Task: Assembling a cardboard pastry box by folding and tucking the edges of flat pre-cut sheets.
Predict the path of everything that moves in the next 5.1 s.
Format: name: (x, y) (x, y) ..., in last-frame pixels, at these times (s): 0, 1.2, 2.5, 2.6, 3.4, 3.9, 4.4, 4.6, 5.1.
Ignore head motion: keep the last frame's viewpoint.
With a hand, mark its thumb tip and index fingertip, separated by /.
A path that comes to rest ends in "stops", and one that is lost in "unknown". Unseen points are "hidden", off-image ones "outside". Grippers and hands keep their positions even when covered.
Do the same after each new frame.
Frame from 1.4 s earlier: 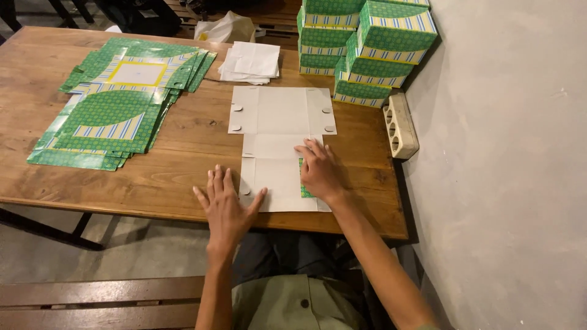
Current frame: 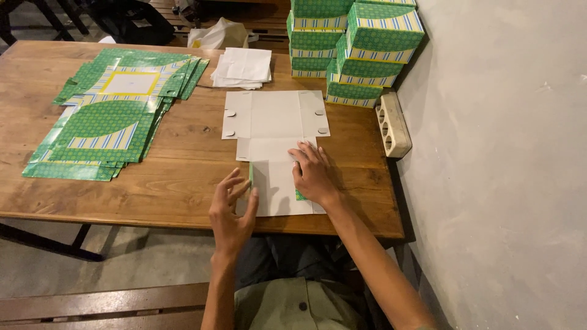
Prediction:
left hand: (257, 191)/(246, 181) (256, 174)/(249, 155) (254, 164)/(242, 144) (254, 164)/(244, 144) (253, 188)/(252, 150) (254, 199)/(254, 150) (254, 162)/(245, 140) (253, 170)/(248, 143) (253, 202)/(254, 151)
right hand: (295, 165)/(288, 152) (259, 176)/(280, 148) stops

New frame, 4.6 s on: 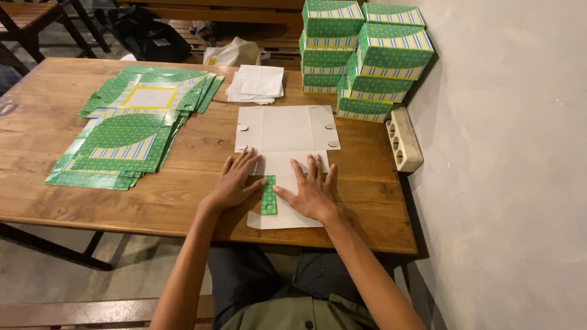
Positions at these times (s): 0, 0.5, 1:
left hand: (266, 183)/(262, 157) (266, 215)/(268, 164) (268, 210)/(268, 164)

